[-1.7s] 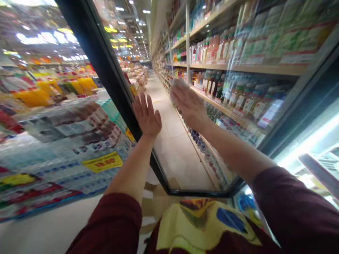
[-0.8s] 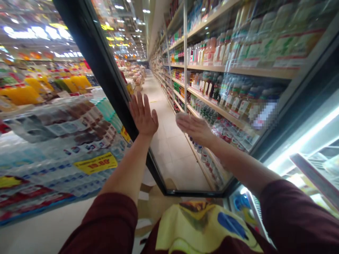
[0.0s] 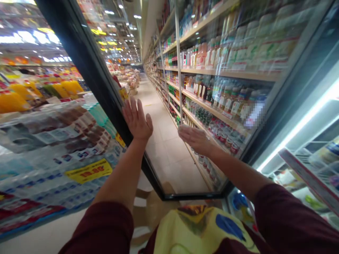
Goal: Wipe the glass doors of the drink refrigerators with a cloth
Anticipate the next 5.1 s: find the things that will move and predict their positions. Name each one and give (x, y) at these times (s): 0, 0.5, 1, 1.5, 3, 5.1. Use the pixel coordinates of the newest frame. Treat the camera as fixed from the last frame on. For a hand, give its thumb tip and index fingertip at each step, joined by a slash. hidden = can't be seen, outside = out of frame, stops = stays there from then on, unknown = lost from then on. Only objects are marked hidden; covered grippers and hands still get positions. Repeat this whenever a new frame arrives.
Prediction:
small whitish cloth: (184, 132) (182, 131) (183, 130) (178, 121) (149, 121) hidden
left hand: (150, 116)/(139, 101) (148, 116)/(137, 100) (147, 115)/(136, 101) (147, 116)/(137, 101) (158, 129)/(147, 114) unknown
right hand: (191, 136)/(179, 132) (186, 138)/(176, 134) (187, 136)/(176, 132) (185, 129)/(172, 125) (195, 131)/(192, 121) (196, 130)/(191, 119)

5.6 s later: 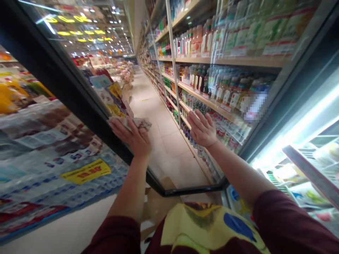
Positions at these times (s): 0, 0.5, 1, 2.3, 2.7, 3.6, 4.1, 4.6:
small whitish cloth: (133, 126) (133, 125) (136, 120) hidden (128, 103) (159, 159) (147, 145) hidden

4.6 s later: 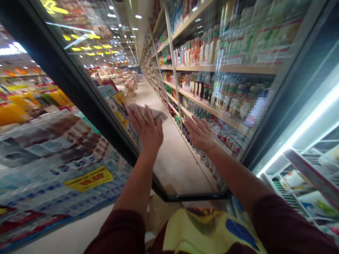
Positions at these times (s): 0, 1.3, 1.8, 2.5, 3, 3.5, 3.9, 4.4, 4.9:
small whitish cloth: hidden (165, 134) (164, 131) (163, 126) (177, 109) (184, 111) (182, 135) (199, 126) (210, 122)

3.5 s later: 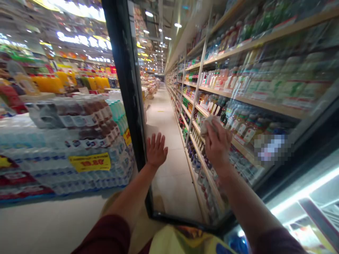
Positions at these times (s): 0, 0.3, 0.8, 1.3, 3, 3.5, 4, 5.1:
small whitish cloth: (210, 125) (200, 146) (218, 142) (229, 142) (260, 140) (259, 133) (234, 128) (185, 160)
right hand: (203, 141)/(200, 130) (202, 153)/(195, 146) (216, 151)/(213, 143) (227, 151)/(225, 141) (248, 149)/(256, 138) (247, 144)/(257, 133) (225, 141)/(230, 130) (188, 166)/(180, 157)

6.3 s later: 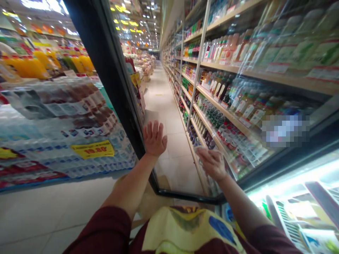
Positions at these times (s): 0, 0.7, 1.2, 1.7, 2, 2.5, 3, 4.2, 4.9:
small whitish cloth: (202, 151) (252, 137) (243, 130) (201, 128) (213, 112) (213, 108) (201, 106) (198, 136) (220, 126)
right hand: (205, 156)/(197, 151) (241, 145)/(247, 136) (234, 139)/(234, 128) (201, 137)/(194, 127) (210, 127)/(206, 114) (207, 125)/(204, 112) (196, 123)/(194, 107) (201, 144)/(192, 137) (216, 137)/(214, 126)

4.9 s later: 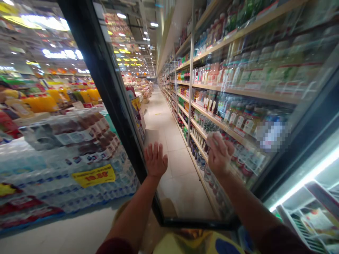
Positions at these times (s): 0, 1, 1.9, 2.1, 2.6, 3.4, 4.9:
small whitish cloth: (213, 139) (177, 145) (178, 138) (201, 113) (200, 134) (174, 149) (165, 154)
left hand: (165, 154)/(161, 144) (165, 154)/(160, 143) (164, 153)/(160, 143) (164, 154)/(160, 143) (165, 153)/(160, 143) (186, 166)/(188, 153) (173, 160)/(174, 150)
right hand: (212, 149)/(207, 140) (183, 150)/(173, 142) (185, 143)/(175, 136) (202, 125)/(194, 114) (202, 144)/(195, 135) (182, 158)/(175, 148) (202, 155)/(202, 146)

